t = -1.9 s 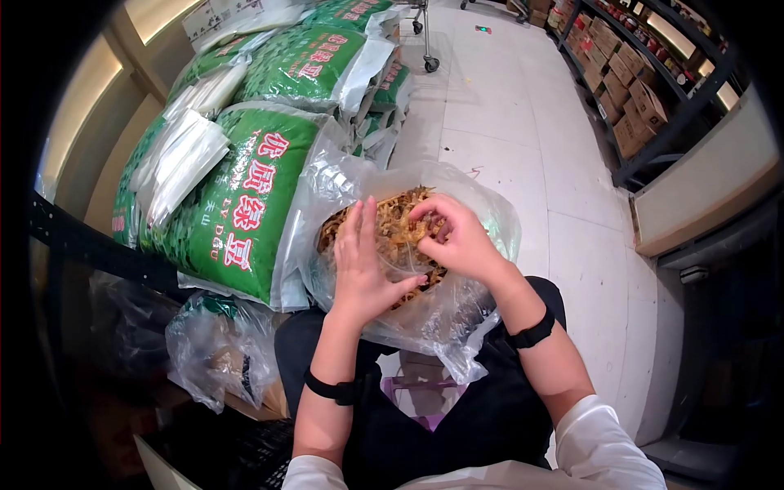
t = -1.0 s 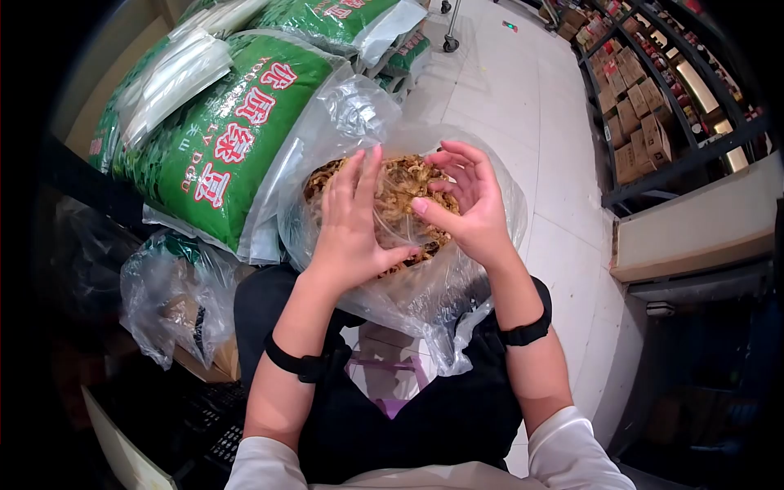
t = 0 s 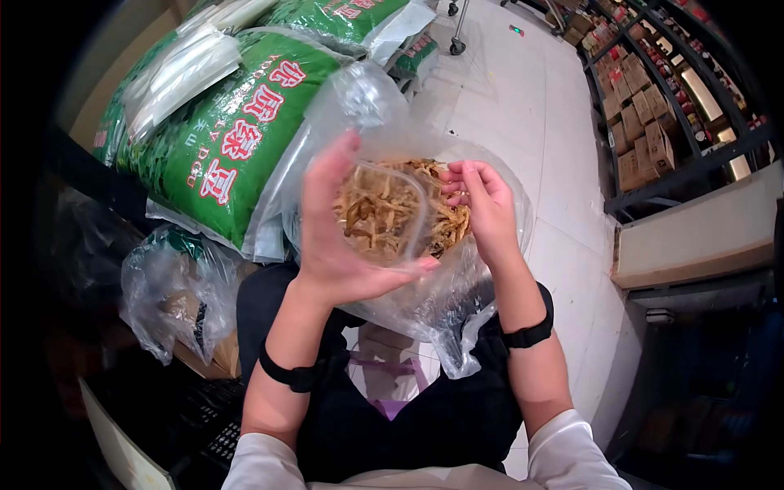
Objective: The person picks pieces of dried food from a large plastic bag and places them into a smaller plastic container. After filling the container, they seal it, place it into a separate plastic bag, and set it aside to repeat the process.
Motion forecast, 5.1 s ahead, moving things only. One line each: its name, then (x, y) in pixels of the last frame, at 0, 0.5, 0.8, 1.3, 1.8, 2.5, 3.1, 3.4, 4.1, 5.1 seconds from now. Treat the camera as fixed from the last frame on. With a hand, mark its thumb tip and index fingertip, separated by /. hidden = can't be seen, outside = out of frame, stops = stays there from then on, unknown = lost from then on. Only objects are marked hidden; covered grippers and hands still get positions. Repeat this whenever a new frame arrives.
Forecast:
small clear plastic container: (377, 214) (283, 182) (305, 191) (396, 209) (411, 198) (406, 205) (402, 216) (406, 218) (428, 214) (419, 203)
handful of dried food strips: hidden hidden hidden (450, 191) (474, 183) (486, 175) (444, 202) (449, 206) (447, 202) (438, 187)
left hand: (424, 253)/(343, 130) (297, 174)/(219, 137) (360, 196)/(234, 132) (414, 235)/(402, 149) (422, 234)/(425, 148) (421, 238)/(411, 142) (413, 246)/(412, 166) (403, 248)/(413, 156) (430, 251)/(449, 163) (418, 231)/(400, 134)
right hand: (462, 162)/(450, 163) (403, 241)/(408, 183) (413, 242)/(404, 203) (431, 195)/(446, 161) (463, 170)/(465, 158) (492, 152)/(482, 146) (428, 217)/(428, 194) (433, 205)/(434, 202) (467, 163)/(457, 172) (465, 154)/(437, 165)

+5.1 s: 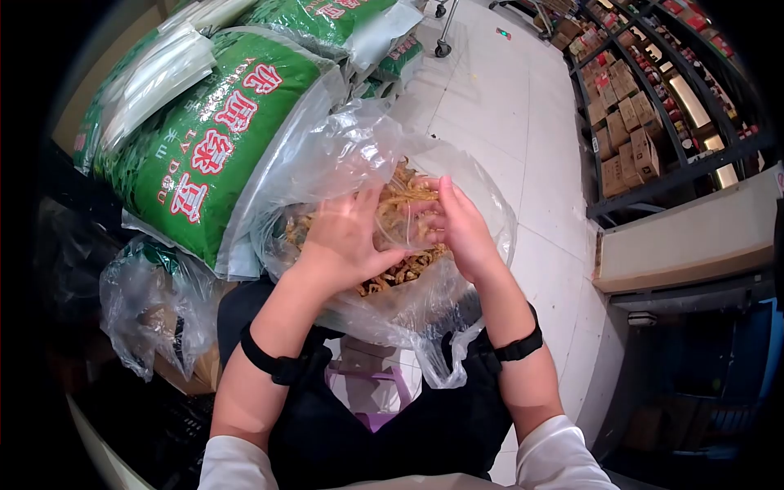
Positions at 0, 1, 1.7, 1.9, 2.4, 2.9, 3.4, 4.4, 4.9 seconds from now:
small clear plastic container: (398, 223) (405, 234) (406, 230) (412, 235) (389, 219) (322, 172) (329, 179) (403, 216) (383, 211)
handful of dried food strips: (419, 205) (424, 221) hidden hidden hidden hidden hidden hidden hidden
handful of dried food strips: hidden hidden hidden hidden hidden hidden (386, 248) (483, 167) (501, 160)
left hand: (398, 251)/(379, 149) (406, 256)/(419, 165) (398, 268)/(413, 173) (407, 273)/(424, 177) (394, 255)/(377, 156) (380, 199)/(282, 113) (379, 202)/(301, 121) (445, 253)/(401, 158) (391, 243)/(406, 180)
right hand: (449, 170)/(418, 180) (423, 204)/(434, 189) (550, 165)/(535, 155) (504, 158)/(492, 152) (445, 176)/(441, 179) (385, 268)/(384, 201) (386, 274)/(383, 229) (460, 165)/(474, 162) (482, 154)/(497, 152)

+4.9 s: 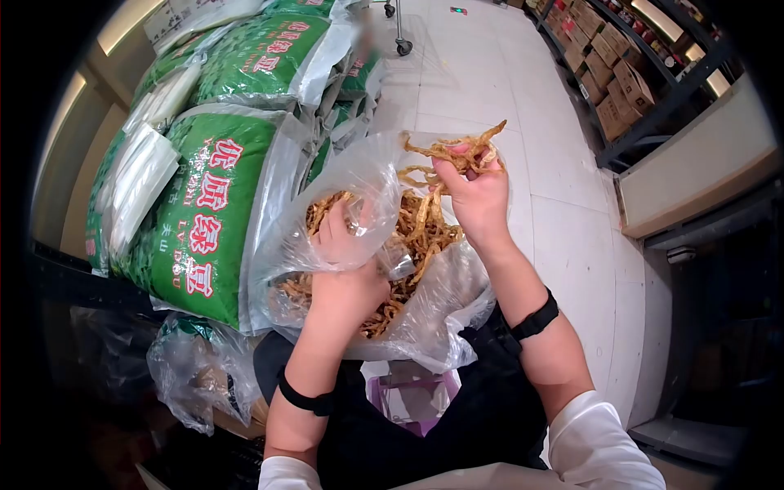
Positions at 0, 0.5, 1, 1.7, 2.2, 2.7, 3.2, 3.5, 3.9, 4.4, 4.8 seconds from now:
small clear plastic container: (361, 243) (381, 243) (378, 252) (365, 251) (386, 261) (364, 247) (338, 228) (345, 227) (372, 245) (368, 258) (368, 251)
handful of dried food strips: (461, 154) (405, 196) (401, 226) (406, 250) (411, 261) hidden hidden hidden hidden hidden hidden
left hand: (380, 268)/(373, 207) (405, 266)/(365, 202) (403, 276)/(372, 219) (390, 274)/(364, 215) (402, 289)/(382, 204) (388, 271)/(373, 214) (376, 249)/(297, 187) (372, 246)/(311, 174) (397, 252)/(353, 181) (402, 277)/(340, 187) (397, 274)/(344, 189)
right hand: (438, 156)/(454, 148) (382, 201)/(393, 186) (397, 242)/(389, 209) (401, 232)/(401, 237) (398, 244)/(403, 254) (405, 201)/(394, 194) (403, 195)/(397, 170) (388, 224)/(384, 186) (382, 260)/(366, 228) (371, 224)/(365, 216) (389, 224)/(369, 218)

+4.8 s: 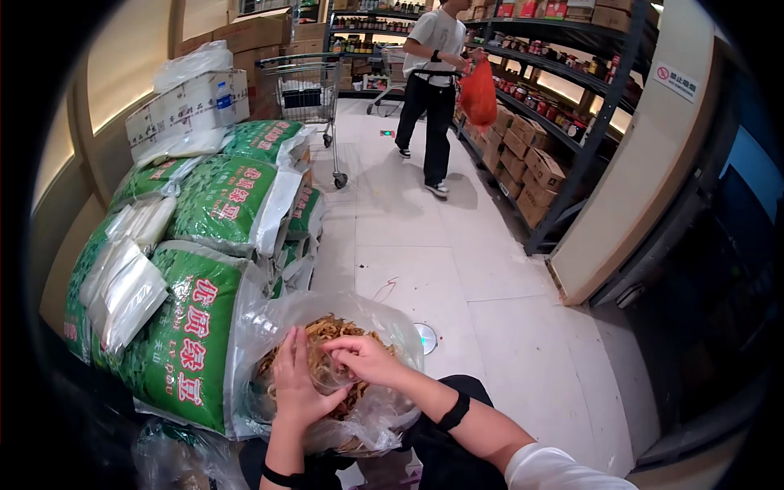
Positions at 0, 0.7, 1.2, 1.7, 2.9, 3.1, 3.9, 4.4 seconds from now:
large clear plastic bag of dried food: (337, 371) (337, 371) (337, 371) (337, 371) (327, 388) (310, 401) (359, 431) (316, 489)
small clear plastic container: (322, 370) (341, 382) (309, 364) (295, 362) (296, 363) (302, 361) outside hidden
left hand: (347, 385)/(300, 327) (349, 400)/(335, 340) (334, 373)/(280, 336) (315, 369)/(259, 331) (328, 366)/(267, 329) (331, 366)/(272, 327) unknown
right hand: (335, 350)/(320, 346) (344, 373)/(327, 367) (328, 345)/(328, 346) (331, 392)/(320, 347) (342, 380)/(337, 374) (343, 377)/(324, 363) (339, 373)/(336, 361) (419, 467)/(389, 451)

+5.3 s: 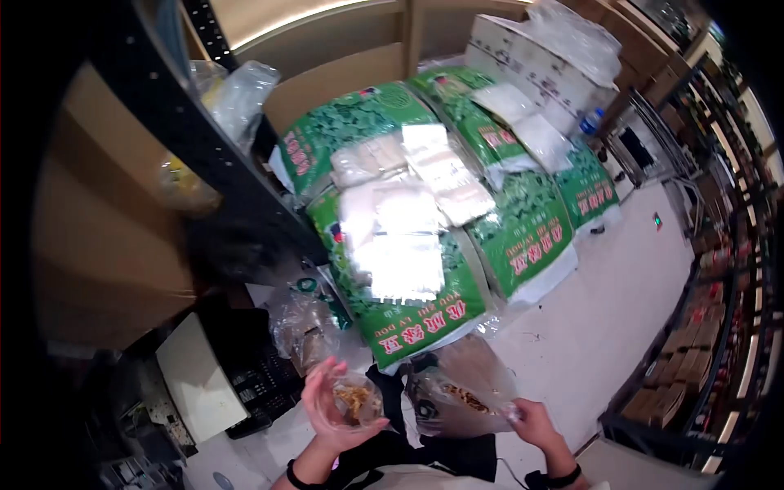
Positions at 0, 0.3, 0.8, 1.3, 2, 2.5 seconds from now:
large clear plastic bag of dried food: (459, 390) (490, 377) (522, 380) (506, 388) (482, 396) (483, 397)
small clear plastic container: (353, 401) (347, 395) (506, 487) outside outside outside
left hand: (388, 420)/(319, 367) (397, 405)/(306, 362) (528, 456)/outside (488, 483)/outside outside outside
right hand: (504, 411)/(509, 409) (557, 382)/(571, 384) (556, 364)/(552, 359) (530, 377)/(527, 371) (517, 388)/(521, 368) (515, 399)/(516, 372)

